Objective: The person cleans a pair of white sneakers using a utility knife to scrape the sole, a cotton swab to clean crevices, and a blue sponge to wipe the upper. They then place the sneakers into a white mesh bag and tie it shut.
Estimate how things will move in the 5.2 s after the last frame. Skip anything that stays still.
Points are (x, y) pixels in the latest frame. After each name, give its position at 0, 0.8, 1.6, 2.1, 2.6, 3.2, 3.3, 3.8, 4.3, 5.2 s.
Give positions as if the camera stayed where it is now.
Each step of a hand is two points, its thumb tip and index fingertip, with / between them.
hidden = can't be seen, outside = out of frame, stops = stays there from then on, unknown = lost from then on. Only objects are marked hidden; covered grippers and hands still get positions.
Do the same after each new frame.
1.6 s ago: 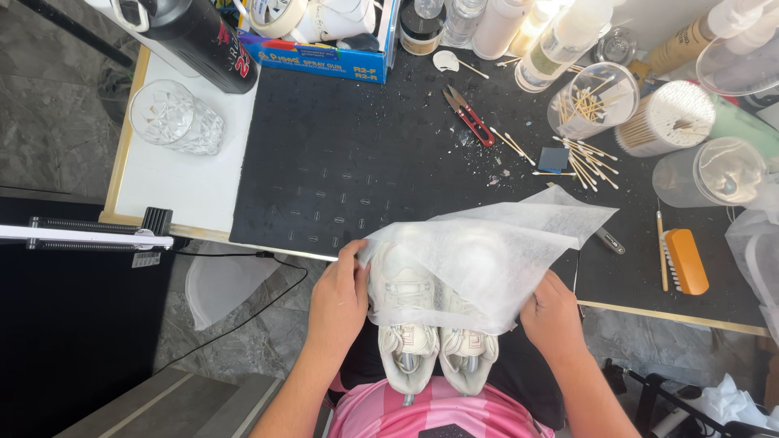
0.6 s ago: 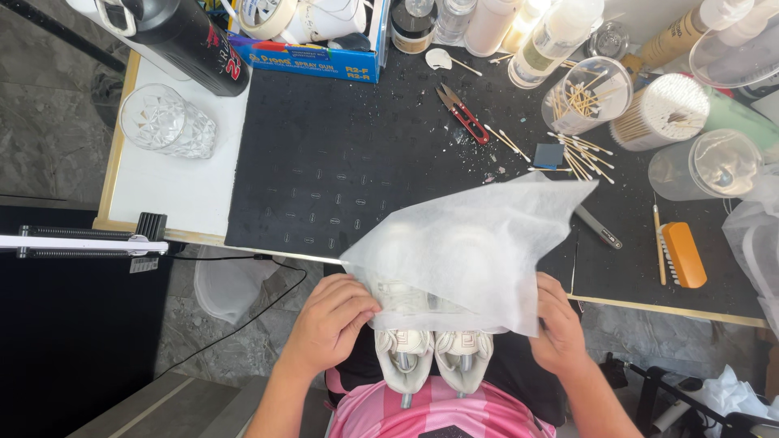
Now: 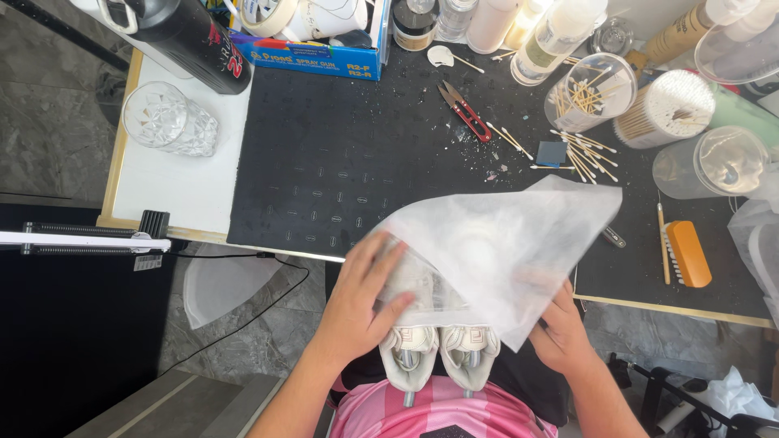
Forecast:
white mesh drawstring bag: (475, 258) (478, 257) (465, 259) (465, 263) (462, 279) (462, 251) (463, 239) (461, 242) (456, 264) (446, 285)
left hand: (411, 295)/(400, 248) (376, 242)/(383, 227) (363, 270)/(364, 257) (397, 267)/(366, 220) (394, 316)/(379, 253) (428, 207)/(434, 193) (404, 178)/(409, 175) (390, 226)/(369, 232) (380, 292)/(375, 290) (375, 279)/(366, 252)
right hand: (511, 319)/(515, 299) (522, 279)/(533, 254) (515, 290)/(517, 262) (494, 296)/(521, 243) (498, 317)/(546, 243) (519, 292)/(520, 277) (522, 298)/(521, 286) (512, 299)/(523, 275) (509, 308)/(513, 304) (514, 294)/(508, 282)

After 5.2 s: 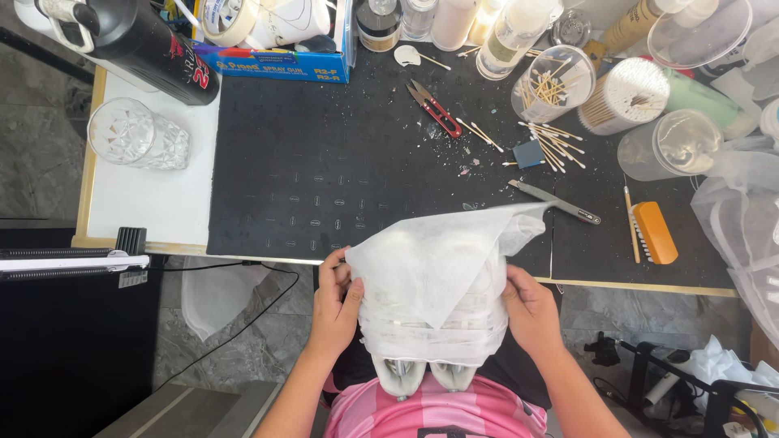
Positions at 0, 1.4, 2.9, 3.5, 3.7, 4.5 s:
pair of white sneakers: (431, 311) (429, 306) (429, 303) (429, 296) stops
white mesh drawstring bag: (432, 280) (441, 261) (433, 289) (434, 283) (436, 283) (435, 290)
left hand: (360, 279)/(349, 252) (370, 304)/(366, 303) (365, 300)/(362, 302) (366, 289)/(362, 275) (369, 294)/(367, 285) (382, 317)/(376, 293)
right hand: (500, 285)/(493, 272) (488, 303)/(492, 304) (484, 316)/(487, 280) (475, 314)/(481, 296) (478, 316)/(483, 307) (491, 320)/(489, 287)

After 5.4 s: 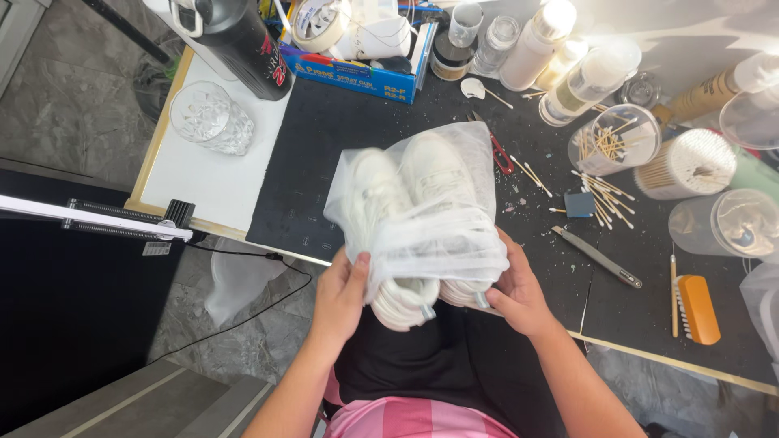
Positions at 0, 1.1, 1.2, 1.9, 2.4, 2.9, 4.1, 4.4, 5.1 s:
pair of white sneakers: (420, 227) (406, 200) (407, 202) (411, 187) stops
white mesh drawstring bag: (417, 213) (406, 191) (407, 190) (416, 183) (409, 192) (414, 201) (439, 218) (429, 224) (425, 219)
left hand: (366, 256)/(372, 248) (353, 271)/(353, 268) (353, 269)/(355, 267) (346, 253)/(347, 250) (337, 244)/(337, 242) (363, 288)/(359, 278) (541, 369)/(546, 356) (608, 325)/(595, 314) (571, 286)/(566, 272)
right hand: (485, 290)/(491, 228) (472, 254)/(477, 216) (474, 252)/(475, 215) (505, 243)/(509, 239) (455, 288)/(455, 271) (443, 271)/(452, 263) (575, 339)/(581, 332) (583, 340)/(588, 335) (580, 281)/(577, 273)

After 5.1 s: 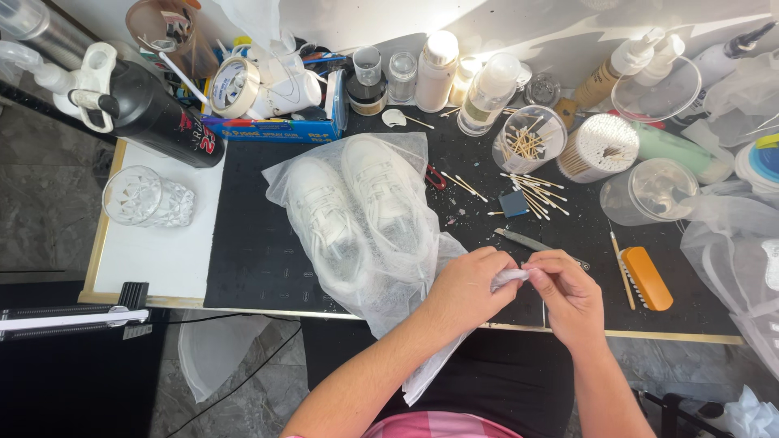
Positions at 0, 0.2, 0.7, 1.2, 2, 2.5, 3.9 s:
pair of white sneakers: (360, 218) (360, 218) (360, 218) (360, 218) (360, 218) (364, 219) (396, 225)
white mesh drawstring bag: (375, 246) (376, 243) (377, 240) (379, 238) (365, 229) (362, 225) (394, 238)
left hand: (518, 286)/(513, 273) (529, 279)/(518, 267) (528, 260)/(516, 265) (522, 265)/(510, 273) (482, 331)/(470, 325) (415, 351)/(425, 327) (391, 320)/(392, 305)
right hand: (533, 276)/(529, 269) (541, 262)/(533, 257) (529, 247)/(527, 248) (532, 240)/(529, 245) (679, 164)/(674, 180) (396, 284)/(364, 255) (449, 269)/(425, 256)

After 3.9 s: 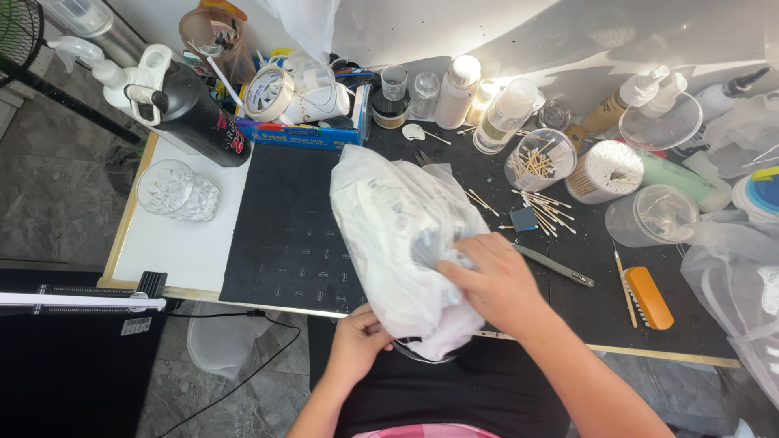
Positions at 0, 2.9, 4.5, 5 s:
white mesh drawstring bag: hidden (342, 35) (320, 45) (301, 83)
left hand: (399, 331)/(400, 316) (292, 2)/(303, 1) unknown
right hand: (460, 280)/(439, 266) (438, 82)/(450, 15) outside (335, 54)/(325, 22)

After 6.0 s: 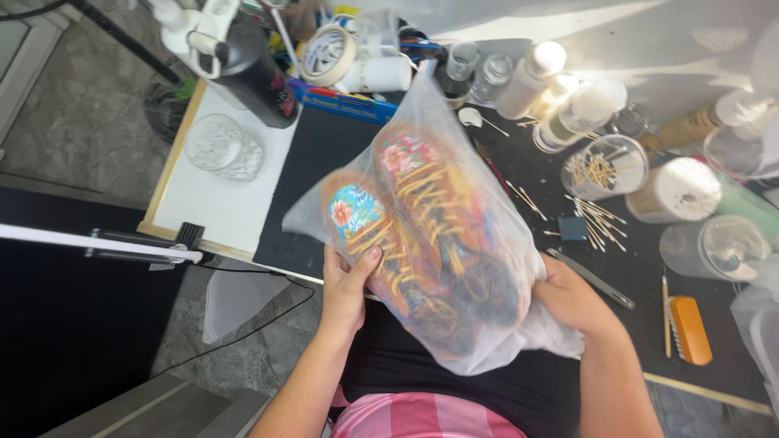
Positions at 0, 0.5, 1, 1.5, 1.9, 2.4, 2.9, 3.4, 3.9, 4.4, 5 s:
pair of colorful floral lace-up shoes: (424, 240) (464, 257) (468, 254) (468, 254) (468, 254) (468, 254) (468, 254) (468, 254) (451, 250) (447, 258) (475, 272)
white mesh drawstring bag: (432, 237) (470, 258) (477, 264) (514, 274) (503, 270) (498, 273) (501, 275) (502, 270) (484, 272) (482, 273) (507, 288)
left hand: (375, 249)/(357, 223) (387, 291)/(370, 307) (596, 347)/(595, 317) (626, 401)/(623, 388) (624, 397)/(625, 387) (603, 349)/(591, 317) (576, 294)/(587, 277) (596, 247)/(592, 236) (391, 210)/(377, 199) (379, 218)/(382, 225) (376, 217)/(375, 228)
right hand: (520, 286)/(501, 265) (584, 272)/(575, 239) (605, 330)/(599, 330) (626, 337)/(621, 308) (592, 336)/(589, 314) (673, 312)/(679, 308) (688, 327)/(707, 322) (576, 331)/(568, 312) (529, 353)/(530, 309) (510, 339)/(508, 306) (533, 351)/(530, 317)

